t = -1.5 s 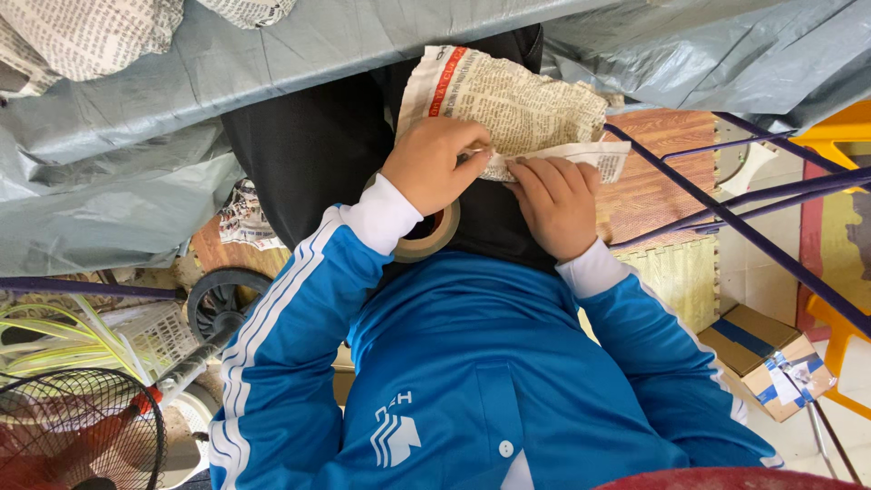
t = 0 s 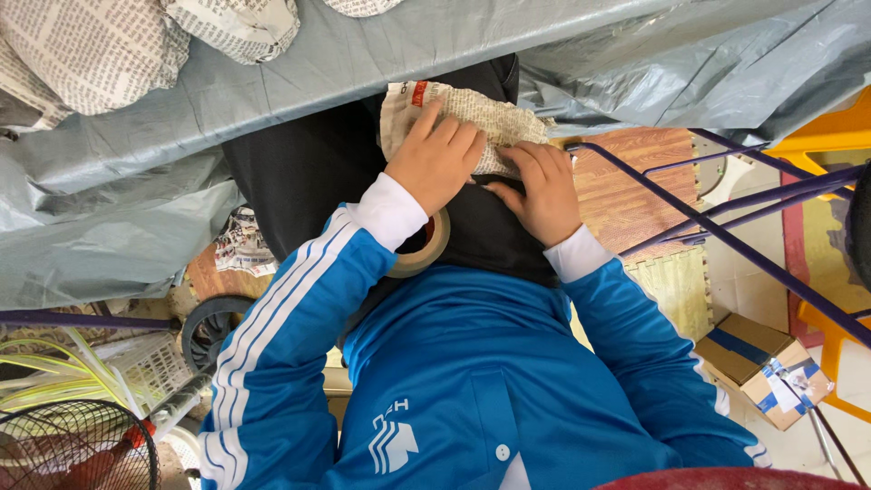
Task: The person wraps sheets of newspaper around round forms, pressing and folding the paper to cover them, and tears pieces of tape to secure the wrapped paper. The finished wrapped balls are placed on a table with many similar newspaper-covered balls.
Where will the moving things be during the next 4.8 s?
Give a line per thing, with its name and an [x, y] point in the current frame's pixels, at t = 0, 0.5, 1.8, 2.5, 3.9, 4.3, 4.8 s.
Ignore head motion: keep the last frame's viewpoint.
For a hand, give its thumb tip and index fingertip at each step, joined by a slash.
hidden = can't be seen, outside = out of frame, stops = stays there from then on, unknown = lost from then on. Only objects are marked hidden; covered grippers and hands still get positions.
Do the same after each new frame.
newspaper sheet with red stripe: [476, 125] [486, 129] [490, 152] [490, 178] [452, 133] [419, 140] [470, 133]
left hand: [472, 158]/[481, 129] [490, 153]/[469, 141] [476, 174]/[449, 152] [463, 151]/[488, 156] [458, 149]/[478, 149] [419, 152]/[464, 150] [515, 218]/[504, 159]
right hand: [492, 188]/[506, 152] [507, 158]/[514, 144] [503, 165]/[506, 136] [530, 183]/[530, 172] [487, 271]/[470, 248] [483, 232]/[486, 197] [501, 201]/[489, 187]

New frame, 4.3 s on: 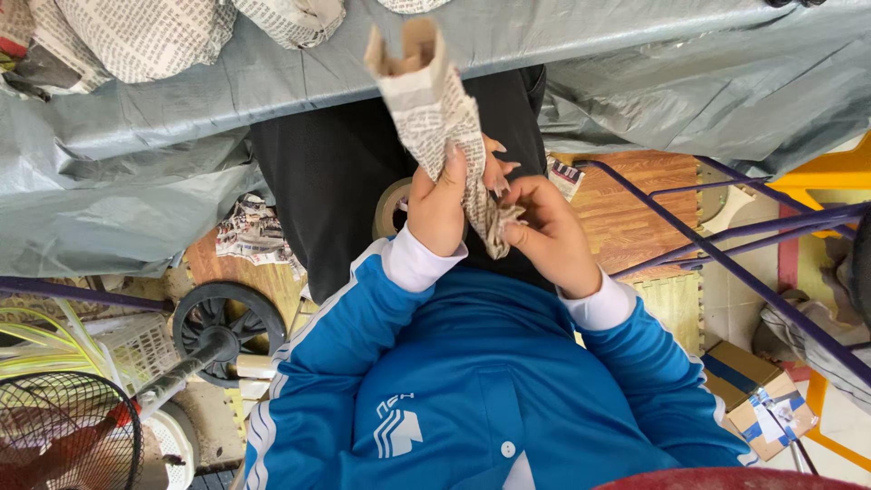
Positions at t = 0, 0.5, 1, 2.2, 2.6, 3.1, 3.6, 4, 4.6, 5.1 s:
newspaper sheet with red stripe: [449, 136] [496, 135] [401, 87] [558, 192] [551, 179] [545, 180] [548, 177] [545, 184] [547, 237] [540, 190]
left hand: [450, 147]/[491, 149] [532, 217]/[527, 160] [469, 155]/[488, 172] [521, 236]/[494, 262] [543, 219]/[532, 236] [519, 186]/[502, 242] [516, 189]/[514, 242] [511, 184]/[511, 250] [530, 207]/[523, 268] [528, 190]/[508, 199]
right hand: [500, 229]/[505, 196] [517, 202]/[506, 188] [503, 229]/[499, 202] [590, 199]/[614, 97] [570, 159]/[563, 141] [538, 201]/[533, 147] [546, 175]/[533, 143] [581, 195]/[552, 117] [581, 202]/[604, 205] [563, 148]/[584, 177]

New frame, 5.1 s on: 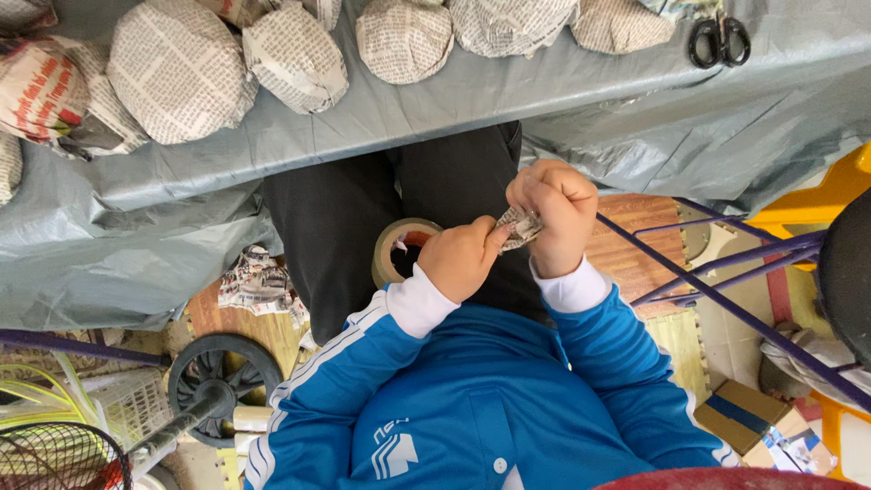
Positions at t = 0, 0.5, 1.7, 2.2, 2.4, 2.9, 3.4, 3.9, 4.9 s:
newspaper sheet with red stripe: [517, 227] [518, 209] [409, 109] [191, 50] [39, 21] [198, 16] [431, 75] [421, 104] [435, 108]
left hand: [508, 229]/[492, 238] [520, 244]/[526, 201] [410, 155]/[374, 81] [215, 90]/[151, 44] [61, 61]/outside [199, 64]/[150, 13] [428, 112]/[379, 24] [428, 148]/[426, 121] [443, 161]/[410, 75]
right hand: [531, 190]/[552, 213] [551, 143]/[549, 169] [447, 106]/[434, 85] [452, 83]/[443, 51] [464, 74]/[457, 62] [467, 56]/[469, 19] [476, 110]/[450, 98] [474, 101]/[465, 70] [474, 102]/[454, 87]

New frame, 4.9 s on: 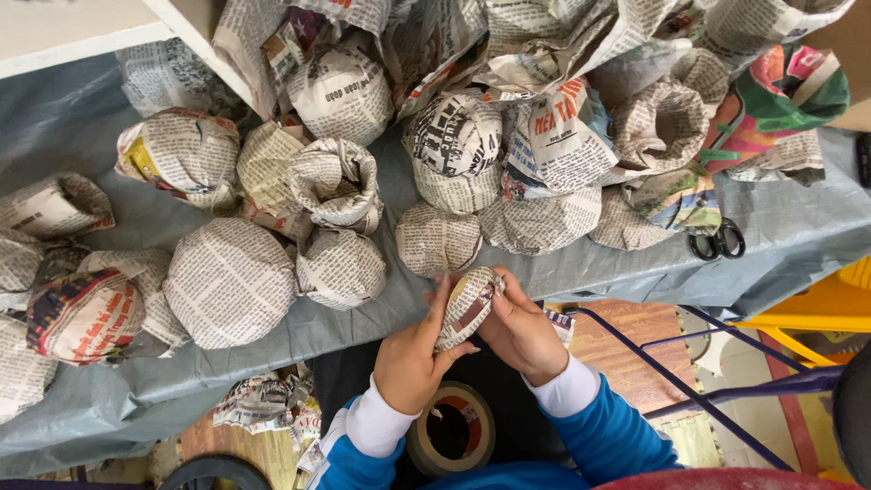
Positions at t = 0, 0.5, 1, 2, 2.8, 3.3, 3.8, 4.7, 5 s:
newspaper sheet with red stripe: [467, 306] [484, 292] outside [790, 70] stops
left hand: [474, 350]/[443, 277] [482, 332]/[459, 288] [480, 361]/[481, 326] [453, 346]/[456, 334] [456, 343]/[461, 328] stops
right hand: [500, 295]/[480, 276] [522, 288]/[496, 264] outside [791, 90]/[802, 82] [492, 267]/[506, 270] stops

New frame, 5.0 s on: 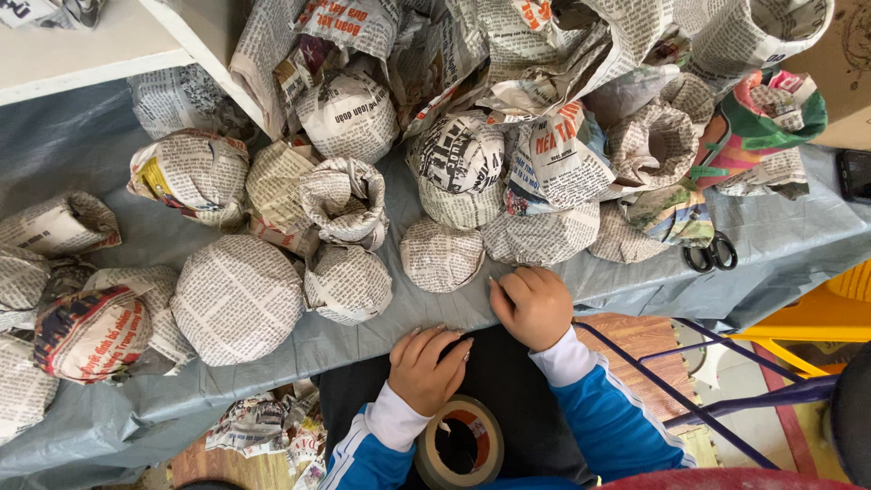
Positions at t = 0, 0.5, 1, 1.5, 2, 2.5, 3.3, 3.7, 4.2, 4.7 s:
crumpled newspaper with orange headline: [347, 23] [347, 23] [347, 23] [347, 23] [368, 5] hidden hidden hidden hidden hidden
stack of folded newspaper pieces: [268, 57] [268, 57] [268, 57] [268, 57] [268, 57] [268, 57] [372, 49] [349, 49] stops
left hand: [463, 356]/[467, 341] [462, 357]/[469, 339] [392, 276]/[341, 249] [393, 277]/[347, 250] stops
right hand: [492, 282]/[505, 288] [494, 279]/[506, 284] [496, 273]/[506, 277] [453, 252]/[458, 237] [414, 30]/[395, 21] outside [446, 46]/[439, 46] [393, 35]/outside outside [431, 24]/[389, 19]

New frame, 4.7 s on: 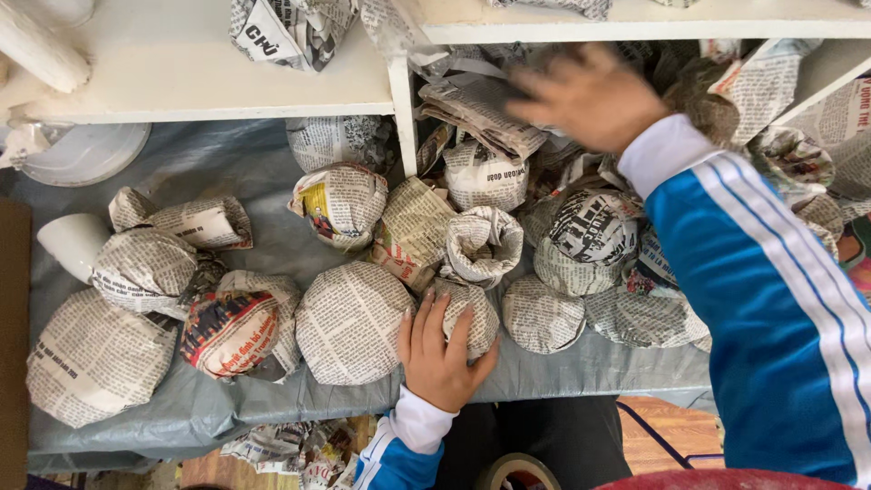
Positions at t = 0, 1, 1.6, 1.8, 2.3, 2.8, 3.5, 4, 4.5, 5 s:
folded newspaper sheet with red stripe: hidden hidden hidden hidden [517, 78] [571, 260] [524, 359] [534, 419] [860, 322] [514, 81]
stack of folded newspaper pieces: [479, 116] [511, 87] [471, 87] [478, 90] stops
left hand: [492, 337]/[467, 306] [490, 341]/[465, 310] [494, 340]/[469, 308] [493, 339]/[469, 308] [495, 343]/[471, 310] [509, 388]/[470, 360] [478, 356]/[486, 320] [484, 387]/[502, 355] [433, 356]/[424, 331] [481, 343]/[469, 313]
right hand: [569, 109]/[531, 98] [524, 129]/[535, 123] [438, 179]/[431, 135] [444, 131]/[440, 126] [542, 46]/[552, 37] [659, 319]/[665, 310] [585, 397]/[645, 314] [597, 454]/[590, 375] [751, 349]/[786, 336] [542, 62]/[546, 50]

